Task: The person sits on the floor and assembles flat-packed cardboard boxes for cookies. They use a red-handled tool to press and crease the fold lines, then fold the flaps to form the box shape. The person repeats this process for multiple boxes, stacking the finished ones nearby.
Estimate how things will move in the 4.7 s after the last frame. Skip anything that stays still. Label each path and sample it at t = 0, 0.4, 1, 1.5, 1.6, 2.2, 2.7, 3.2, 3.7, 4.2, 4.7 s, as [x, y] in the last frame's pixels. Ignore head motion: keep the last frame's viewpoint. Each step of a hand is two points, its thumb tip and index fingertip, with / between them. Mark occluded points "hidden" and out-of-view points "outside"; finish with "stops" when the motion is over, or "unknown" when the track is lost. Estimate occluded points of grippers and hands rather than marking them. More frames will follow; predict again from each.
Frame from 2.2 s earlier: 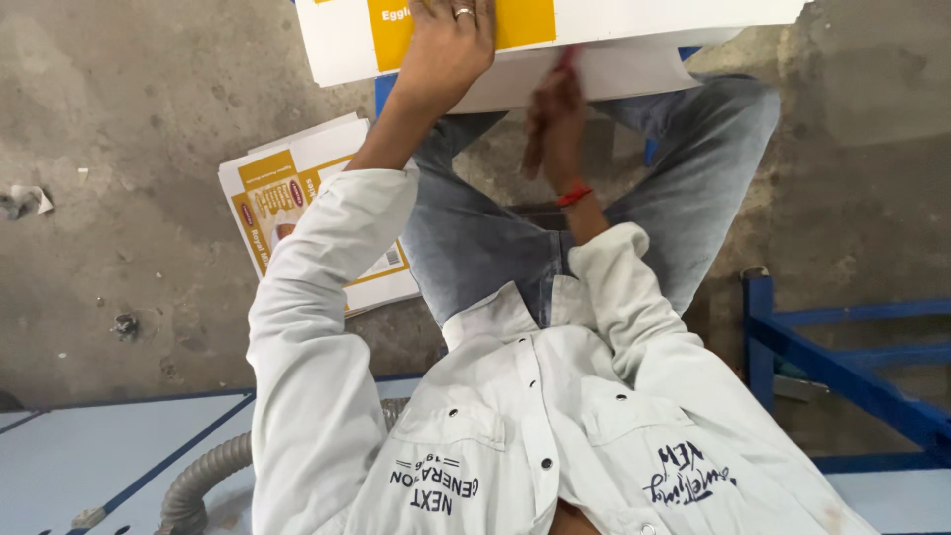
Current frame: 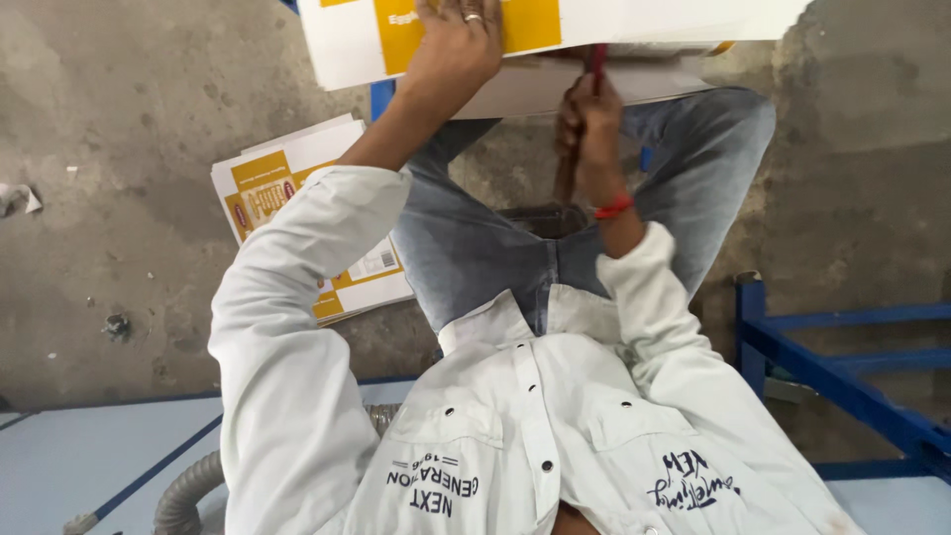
long red knife with wooden handle: [584, 107] [569, 208] [603, 280] stops
bundle of printed cookie box sheets: [553, 22] outside outside outside outside [633, 67] [630, 51] [597, 7] outside outside [488, 3]
left hand: [481, 43]/outside outside [506, 30]/outside [440, 89]/[378, 23] [406, 59]/[344, 13] [401, 145]/[419, 140] [409, 178]/[423, 175] [450, 197]/[479, 168] [517, 174]/[518, 158] [498, 156]/[497, 135] [313, 185]/[310, 165]
right hand: [582, 80]/[576, 94] [590, 215]/[581, 211] outside [733, 122]/[732, 96] [741, 151]/[740, 130] [769, 226]/[757, 199] [758, 213]/[750, 184] [671, 191]/[671, 158] [710, 128]/[688, 124] outside [631, 48]/[628, 19]

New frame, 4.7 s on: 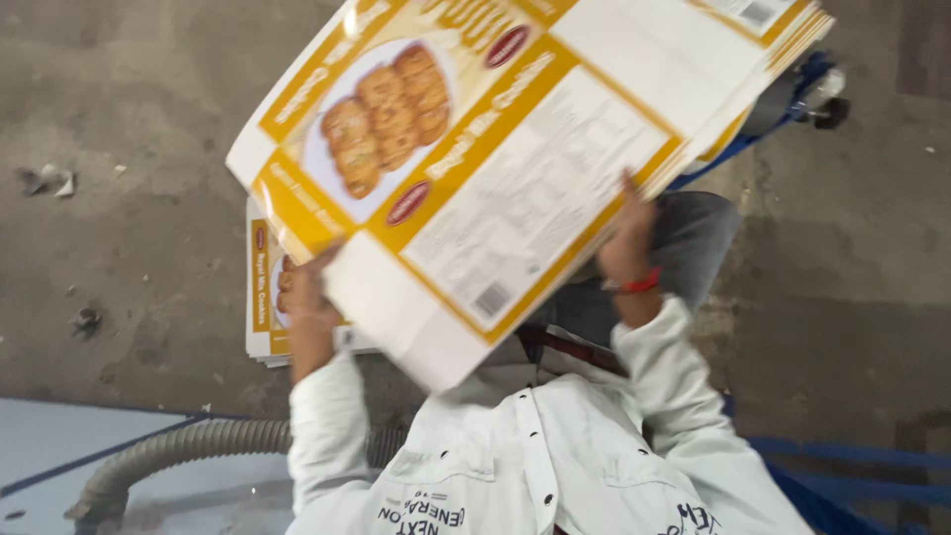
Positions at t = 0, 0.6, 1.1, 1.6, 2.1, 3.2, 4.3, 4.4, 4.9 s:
long red knife with wooden handle: [582, 351] [582, 351] [582, 351] [582, 351] [582, 351] [584, 369] [839, 319] [748, 351] [734, 175]
bundle of printed cookie box sheets: [513, 134] [516, 176] [533, 150] [531, 157] [627, 168] [522, 193] [573, 166] [585, 165] [526, 170]
left hand: [338, 246]/[338, 231] [319, 309]/[324, 301] [330, 313]/[339, 308] [292, 305]/[294, 287] [458, 212]/[463, 200] [564, 265]/[553, 253] [516, 274]/[530, 263] [511, 271]/[528, 264] [496, 302]/[527, 290]
right hand: [620, 183]/[620, 163] [759, 170]/[759, 172] [836, 23]/[822, 19] unknown

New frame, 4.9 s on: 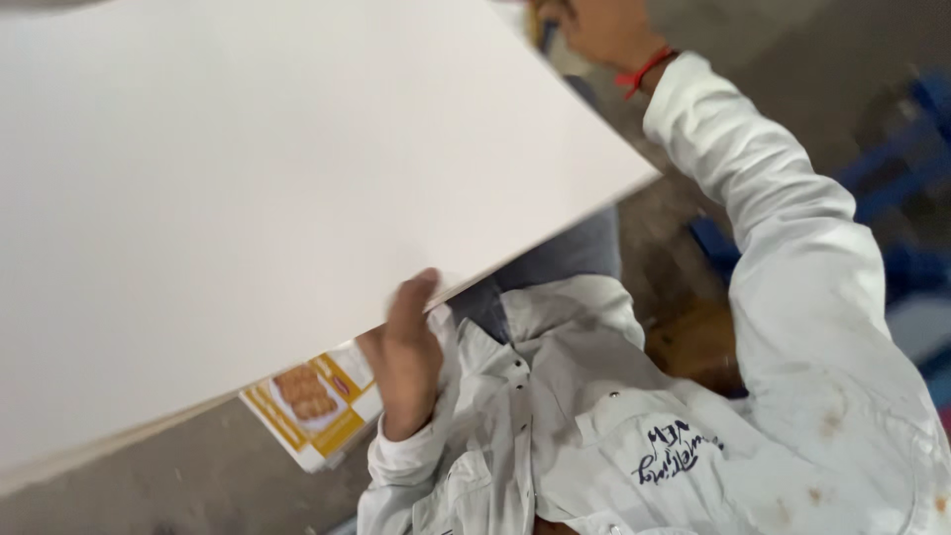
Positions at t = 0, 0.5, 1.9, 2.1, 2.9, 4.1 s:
long red knife with wooden handle: [535, 18] hidden [517, 325] stops
bundle of printed cookie box sheets: [282, 186] [276, 181] [376, 163] [358, 167] [347, 98] [347, 98]
left hand: [406, 308]/[424, 277] [396, 283]/[405, 275] [279, 291]/[301, 296] [308, 264]/[321, 276] [159, 287]/[169, 266] [172, 293]/[181, 282]

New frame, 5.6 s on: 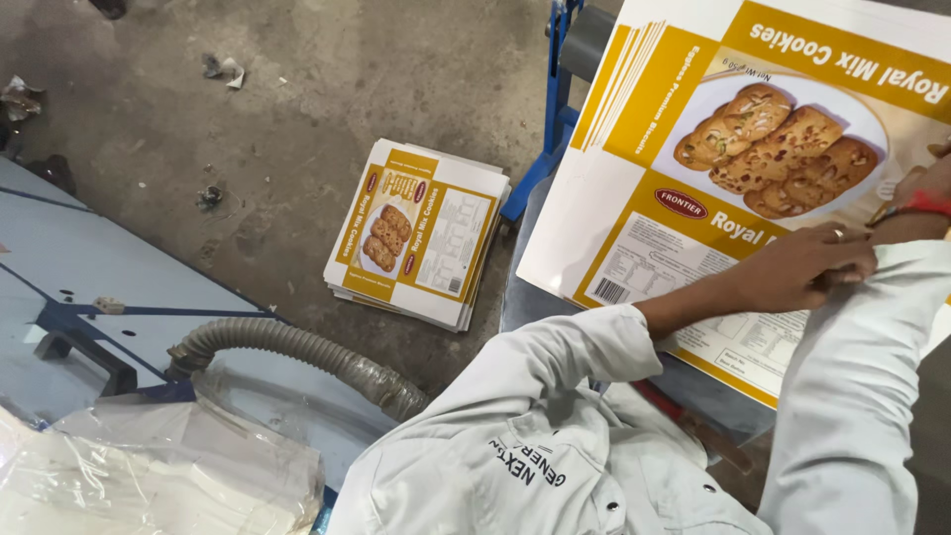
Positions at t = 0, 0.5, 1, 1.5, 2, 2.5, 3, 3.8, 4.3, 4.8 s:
bundle of printed cookie box sheets: [765, 178] [765, 178] [765, 178] [765, 178] [798, 200] [820, 203] [822, 213] [818, 180] [807, 156] [736, 193]
left hand: [849, 285]/[868, 270] [853, 277]/[871, 257] [873, 311]/[896, 282] [860, 334]/[877, 332] [615, 95]/[600, 117] [585, 92]/[577, 110] [594, 147]/[582, 99] [621, 172]/[592, 123] [612, 161]/[605, 130] [579, 199]/[572, 171]
right hand: [929, 106]/[927, 118] outside/[945, 120] outside outside outside outside outside outside [904, 367]/outside [827, 390]/[861, 378]

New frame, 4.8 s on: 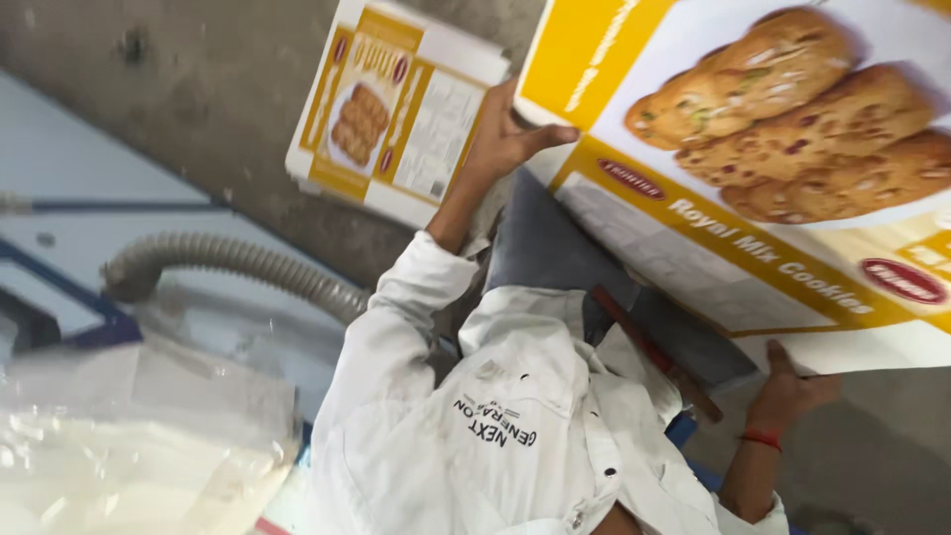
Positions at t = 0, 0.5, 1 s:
bundle of printed cookie box sheets: [758, 156] [550, 63] [362, 123]
left hand: [575, 136]/[572, 96] [389, 106]/[386, 115] [347, 196]/[336, 202]
right hand: [773, 344]/[808, 337] [744, 148]/[772, 127] [461, 56]/[463, 26]

